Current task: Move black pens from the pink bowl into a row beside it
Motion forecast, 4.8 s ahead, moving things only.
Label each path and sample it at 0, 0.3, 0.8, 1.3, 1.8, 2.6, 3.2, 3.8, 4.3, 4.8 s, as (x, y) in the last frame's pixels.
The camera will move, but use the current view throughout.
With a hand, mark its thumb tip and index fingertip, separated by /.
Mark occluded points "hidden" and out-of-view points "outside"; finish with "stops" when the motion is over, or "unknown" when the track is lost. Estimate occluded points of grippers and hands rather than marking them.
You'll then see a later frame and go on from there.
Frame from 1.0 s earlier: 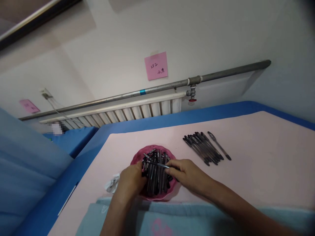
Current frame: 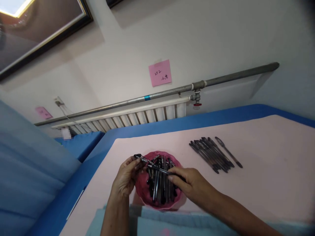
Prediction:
black pen: (162, 170) (161, 167) (165, 169) (189, 156) (222, 146) hidden hidden hidden hidden hidden
black pen: hidden hidden hidden hidden hidden (176, 172) (176, 172) (178, 177) (225, 148) hidden
left hand: (142, 159)/(140, 158) (141, 159)/(140, 158) (155, 164)/(154, 162) (154, 163)/(153, 157) (143, 161)/(141, 156) (149, 162)/(149, 163) (151, 162)/(152, 164) (162, 168)/(163, 166) (137, 161)/(137, 159) (145, 169)/(147, 167)
right hand: (170, 175)/(167, 180) (171, 173)/(166, 176) (172, 175)/(170, 179) (193, 164)/(188, 165) (229, 151)/(223, 148) (187, 176)/(178, 173) (189, 177)/(180, 172) (186, 181)/(178, 177) (229, 150)/(222, 150) (214, 153)/(207, 151)

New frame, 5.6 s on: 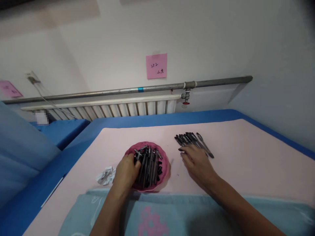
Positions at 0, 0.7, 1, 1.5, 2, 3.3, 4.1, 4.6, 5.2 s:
black pen: hidden hidden hidden hidden (155, 166) (146, 151) (135, 152) (142, 154) (140, 154)
left hand: (137, 159)/(136, 161) (138, 168)/(138, 168) (139, 167)/(138, 166) (140, 163)/(140, 166) (160, 167)/(163, 170) (146, 155)/(150, 157) (138, 150)/(139, 148) (146, 154)/(147, 152) (144, 151)/(146, 151)
right hand: (184, 153)/(178, 150) (181, 155)/(176, 153) (180, 156)/(174, 155) (176, 159)/(170, 158) (168, 161)/(167, 166) (174, 160)/(170, 159) (159, 161)/(158, 160) (157, 156)/(151, 157) (151, 150)/(150, 149)

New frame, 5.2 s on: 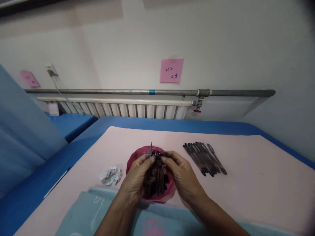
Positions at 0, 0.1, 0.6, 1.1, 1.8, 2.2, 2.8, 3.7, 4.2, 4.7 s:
black pen: (150, 159) (148, 160) (142, 153) (141, 152) (143, 153) (143, 153) (144, 154) (140, 152) (151, 156) (161, 162)
left hand: (155, 157)/(156, 156) (150, 153)/(153, 153) (140, 149)/(139, 147) (138, 149)/(137, 145) (141, 149)/(139, 147) (142, 150)/(140, 147) (143, 151)/(140, 149) (143, 150)/(144, 147) (153, 157)/(155, 154) (161, 165)/(163, 161)
right hand: (163, 156)/(161, 154) (165, 154)/(163, 154) (156, 168)/(154, 165) (159, 164)/(157, 162) (161, 165)/(157, 163) (158, 167)/(155, 166) (158, 168)/(156, 168) (164, 164)/(161, 161) (163, 155)/(162, 150) (169, 151)/(171, 144)

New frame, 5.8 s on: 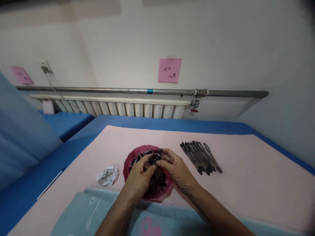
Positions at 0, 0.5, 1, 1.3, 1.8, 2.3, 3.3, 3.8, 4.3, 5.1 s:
black pen: (153, 165) (138, 158) (136, 164) (138, 164) (143, 166) (148, 167) (154, 165) stops
left hand: (159, 165)/(159, 155) (142, 154)/(143, 149) (140, 167)/(140, 167) (140, 178)/(140, 182) (138, 179)/(139, 183) (151, 167)/(151, 169) (154, 162)/(157, 166) (155, 164)/(157, 169) (158, 162)/(157, 168) (157, 162)/(157, 168)
right hand: (157, 161)/(156, 152) (172, 147)/(170, 146) (163, 156)/(161, 157) (163, 157)/(159, 158) (163, 157)/(160, 157) (154, 167)/(148, 161) (165, 154)/(164, 151) (161, 158)/(160, 158) (164, 152)/(154, 154) (161, 156)/(160, 156)

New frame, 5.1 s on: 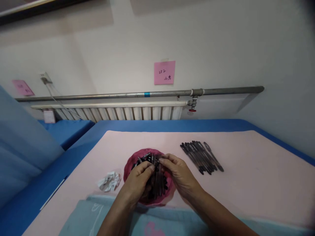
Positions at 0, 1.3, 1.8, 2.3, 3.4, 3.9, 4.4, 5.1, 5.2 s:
black pen: (153, 168) (145, 166) (145, 167) hidden (150, 165) (152, 162) (186, 151) hidden hidden
left hand: (156, 164)/(157, 170) (150, 162)/(153, 167) (149, 163)/(152, 167) unknown
right hand: (160, 158)/(158, 159) (167, 153)/(164, 152) (164, 161)/(162, 159) (160, 157)/(158, 152) (155, 163)/(154, 161) (154, 164)/(153, 158) (186, 151)/(186, 152) (182, 150)/(183, 153) (181, 151)/(181, 153)

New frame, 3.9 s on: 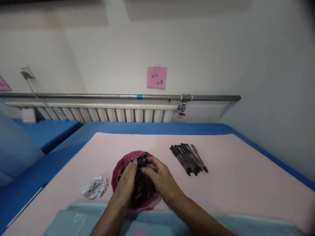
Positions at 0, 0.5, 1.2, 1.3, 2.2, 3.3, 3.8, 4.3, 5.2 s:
black pen: (141, 165) (174, 154) hidden hidden hidden hidden hidden hidden hidden
thin pen refill: hidden hidden hidden hidden hidden hidden (147, 161) (153, 156) (166, 146)
right hand: (143, 167)/(142, 161) (174, 153)/(174, 154) (171, 152)/(171, 155) (170, 153)/(170, 155) (165, 156)/(164, 158) (163, 158)/(162, 162) (147, 170)/(144, 172) (151, 161)/(151, 163) (164, 147)/(162, 150)

